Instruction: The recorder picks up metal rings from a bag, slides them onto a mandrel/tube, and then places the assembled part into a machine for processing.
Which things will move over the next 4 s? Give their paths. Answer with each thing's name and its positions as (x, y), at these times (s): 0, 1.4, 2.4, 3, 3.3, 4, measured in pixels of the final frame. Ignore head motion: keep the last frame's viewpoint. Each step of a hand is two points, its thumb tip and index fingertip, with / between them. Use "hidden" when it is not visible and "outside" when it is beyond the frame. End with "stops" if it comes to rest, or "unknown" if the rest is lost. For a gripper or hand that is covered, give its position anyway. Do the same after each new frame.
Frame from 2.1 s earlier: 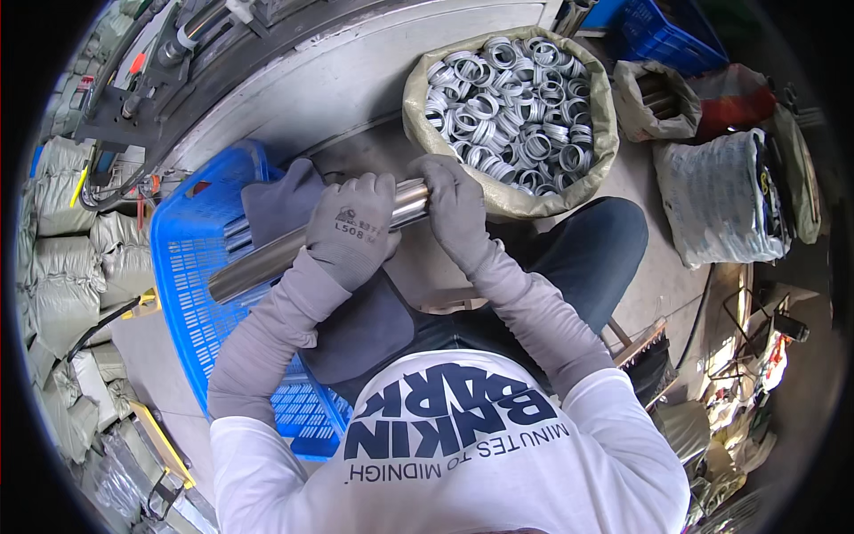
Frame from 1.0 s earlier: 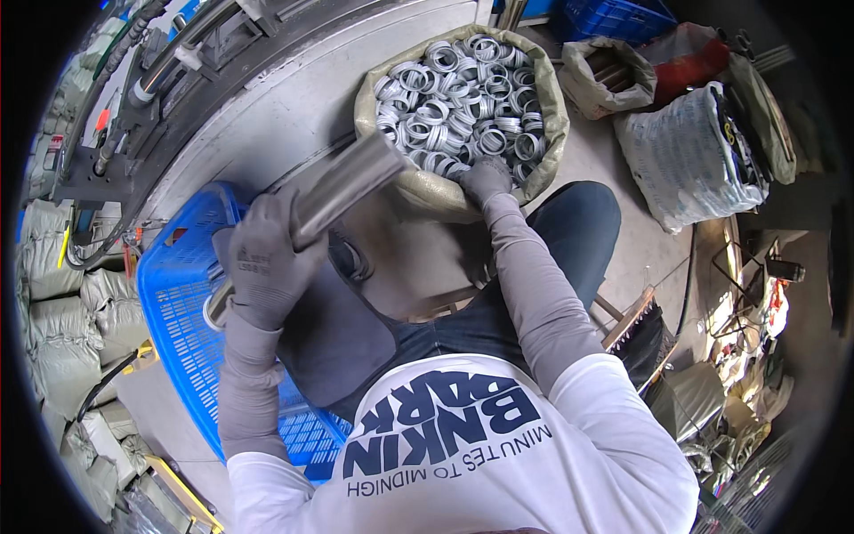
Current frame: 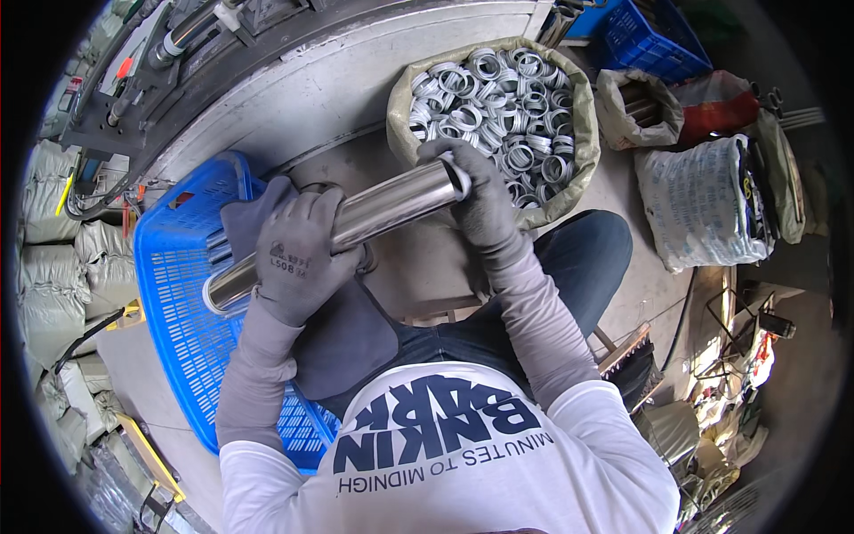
shiny steel tube: (334, 227) (311, 226) outside outside stops
white threaded ring: (213, 296) (210, 317) (160, 59) hidden hidden hidden
white threaded ring: (455, 176) (420, 154) outside outside hidden hidden
white threaded ring: hidden hidden (512, 130) (543, 129) (490, 142) (448, 158)
left hand: (349, 245)/(340, 196) (313, 247)/(302, 200) outside (256, 272)/(247, 264) (279, 302)/(273, 301) (266, 293)/(253, 282)
right hand: (450, 158)/(426, 154) (468, 177)/(494, 170) (528, 115)/(508, 105) (527, 141)/(536, 97) (480, 155)/(469, 117) (468, 118)/(424, 134)

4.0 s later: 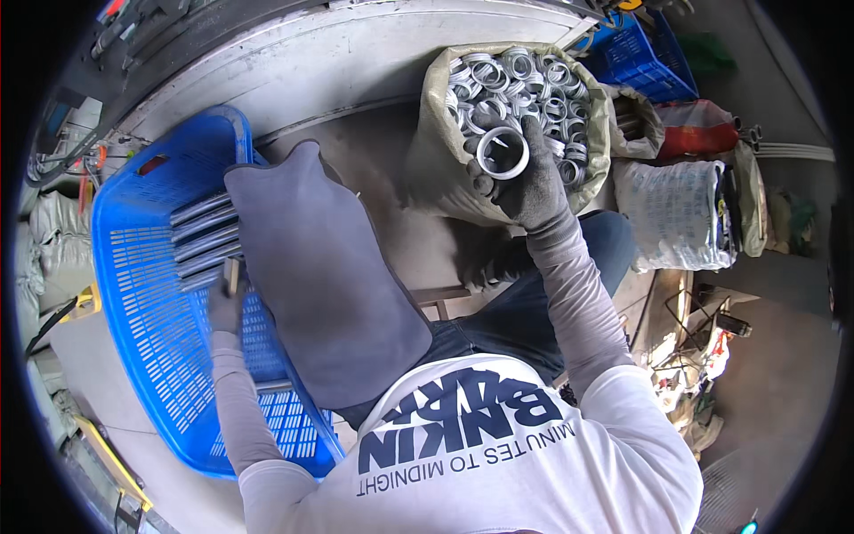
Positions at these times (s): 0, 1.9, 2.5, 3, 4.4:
shiny steel tube: (232, 276) (363, 148) (463, 171) (383, 218) (420, 211)
white threaded ring: (503, 152) (495, 171) (382, 228) (230, 321) (258, 306)
left hand: (242, 282)/(226, 269) (409, 247)/(409, 212) (428, 191)/(421, 122) (388, 230)/(382, 180) (409, 230)/(412, 178)
right hand: (529, 117)/(481, 123) (475, 160)/(476, 140) (538, 155)/(543, 145) (533, 134)/(526, 118) (532, 150)/(517, 131)

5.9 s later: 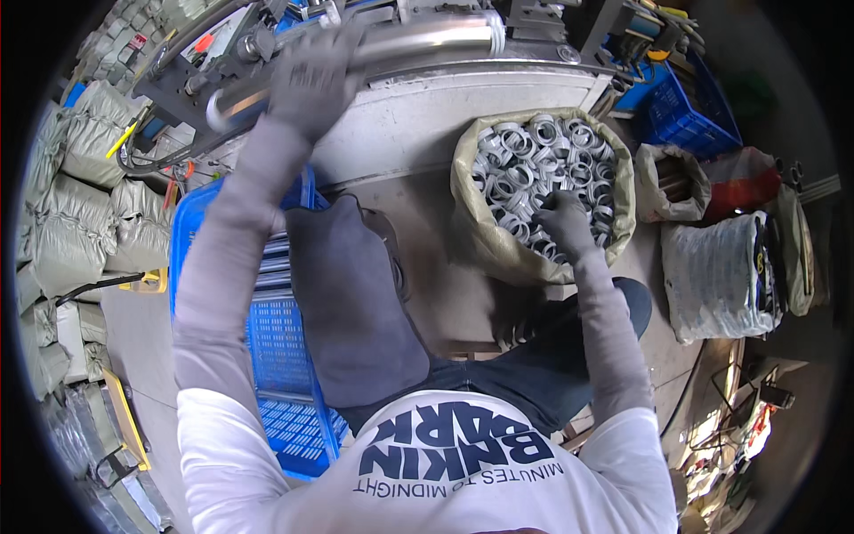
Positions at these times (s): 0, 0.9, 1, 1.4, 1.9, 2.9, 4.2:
shiny steel tube: (354, 56) outside stops
shiny steel tube: (274, 294) (274, 294) (274, 294) (289, 295) (307, 325) (382, 257) (372, 147)
white threaded ring: (218, 112) hidden hidden hidden hidden (301, 37) (301, 37)
white threaded ring: (495, 33) outside outside outside hidden hidden hidden
white threaded ring: hidden (552, 197) (558, 197) (576, 211) (520, 204) (497, 237) (486, 208)
left hand: (360, 70)/(366, 31) (303, 138)/(306, 121) (266, 197)/(263, 186) (310, 301)/(309, 292) (331, 321)/(330, 314) (425, 261)/(428, 231) (339, 142)/(339, 98)
right hand: (541, 217)/(551, 208) (549, 208)/(551, 187) (555, 204)/(554, 188) (569, 222)/(565, 204) (512, 206)/(507, 191) (498, 224)/(480, 210) (511, 196)/(524, 180)

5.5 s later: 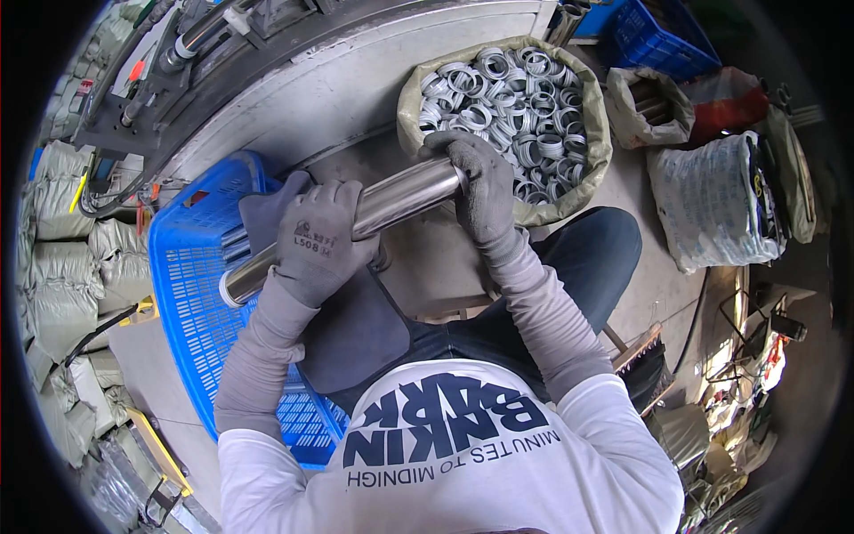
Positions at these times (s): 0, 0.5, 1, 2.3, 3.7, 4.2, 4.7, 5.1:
shiny steel tube: (342, 224) (343, 223) (306, 219) (311, 216) (313, 213) (311, 218) stops
white threaded ring: (229, 290) (229, 290) (224, 305) (223, 289) (223, 291) (222, 302) stops
white threaded ring: (458, 175) (427, 153) (401, 134) (399, 142) (403, 137) stops
left hand: (364, 229)/(360, 193) (364, 230)/(356, 195) (314, 246)/(293, 202) stops
right hand: (454, 153)/(431, 150) (443, 150)/(421, 154) (497, 67)/(523, 47) (497, 103)/(501, 91) (524, 107)/(541, 93) (524, 97)/(539, 97) (533, 136)/(545, 137) (533, 130)/(550, 119)

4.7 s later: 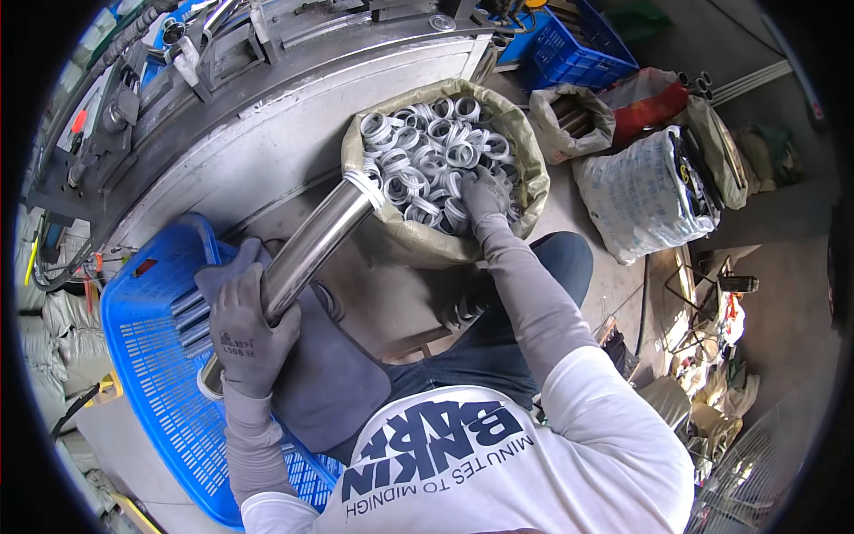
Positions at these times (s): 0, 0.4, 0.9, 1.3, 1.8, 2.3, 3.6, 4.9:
shiny steel tube: (280, 287) (281, 289) (289, 284) (276, 297) (280, 296) (280, 298) (212, 29) (183, 55)
white threaded ring: (209, 384) (209, 389) (212, 382) (208, 396) (211, 397) (212, 400) (122, 100) hidden
white threaded ring: (364, 188) (362, 191) (378, 185) (358, 191) (364, 193) (363, 196) outside outside
white threaded ring: hidden hidden hidden hidden (459, 162) (461, 165) (455, 184) (477, 194)
left hand: (289, 307)/(260, 266) (286, 309)/(259, 270) (292, 302)/(268, 263) (285, 307)/(260, 270) (285, 307)/(262, 271) (288, 308)/(263, 272) (216, 36)/(214, 15) (333, 433)/(327, 427)
right hand: (470, 170)/(480, 168) (472, 164)/(486, 151) (438, 166)/(443, 158) (441, 163)/(430, 152) (453, 176)/(449, 154) (480, 162)/(456, 141) (477, 172)/(448, 159) (466, 209)/(465, 181)

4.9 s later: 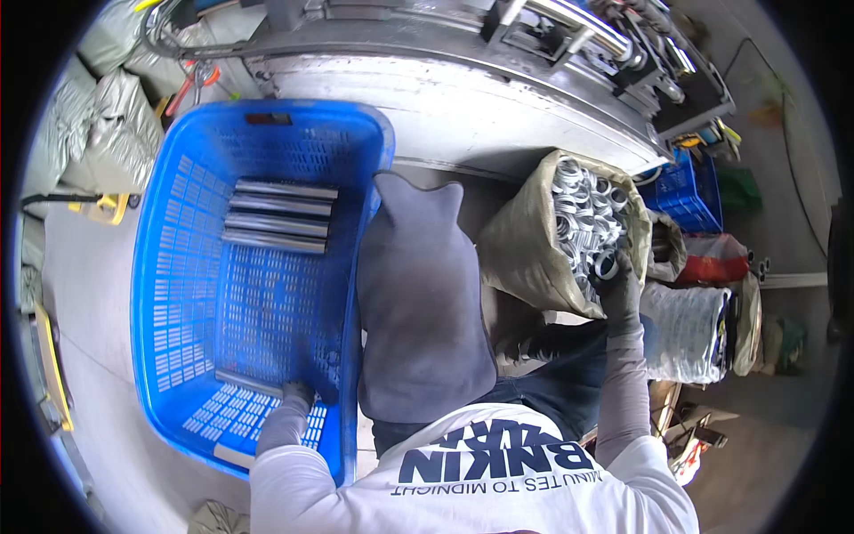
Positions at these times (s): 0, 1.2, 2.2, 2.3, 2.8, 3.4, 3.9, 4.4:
shiny steel tube: (262, 386) (507, 262) (506, 215) (506, 203) (561, 237) (516, 257) (521, 259) (499, 251)
white threaded ring: (607, 266) (596, 269) (586, 259) (590, 258) (500, 271) (418, 271) (408, 270) (384, 290)
white threaded ring: hidden hidden hidden hidden hidden (603, 266) (590, 256) (577, 246)
left hand: (313, 394)/(308, 384) (524, 279)/(536, 248) (558, 316)/(570, 282) (537, 282)/(527, 251) (559, 250)/(577, 212) (526, 273)/(538, 243) (517, 277)/(531, 242) (490, 273)/(508, 231)
right hand: (592, 271)/(604, 251) (613, 259)/(580, 247) (587, 248)/(577, 237) (589, 247)/(579, 235) (569, 252)/(585, 244) (616, 253)/(593, 239) (602, 251)/(586, 240) (571, 227)/(582, 230)

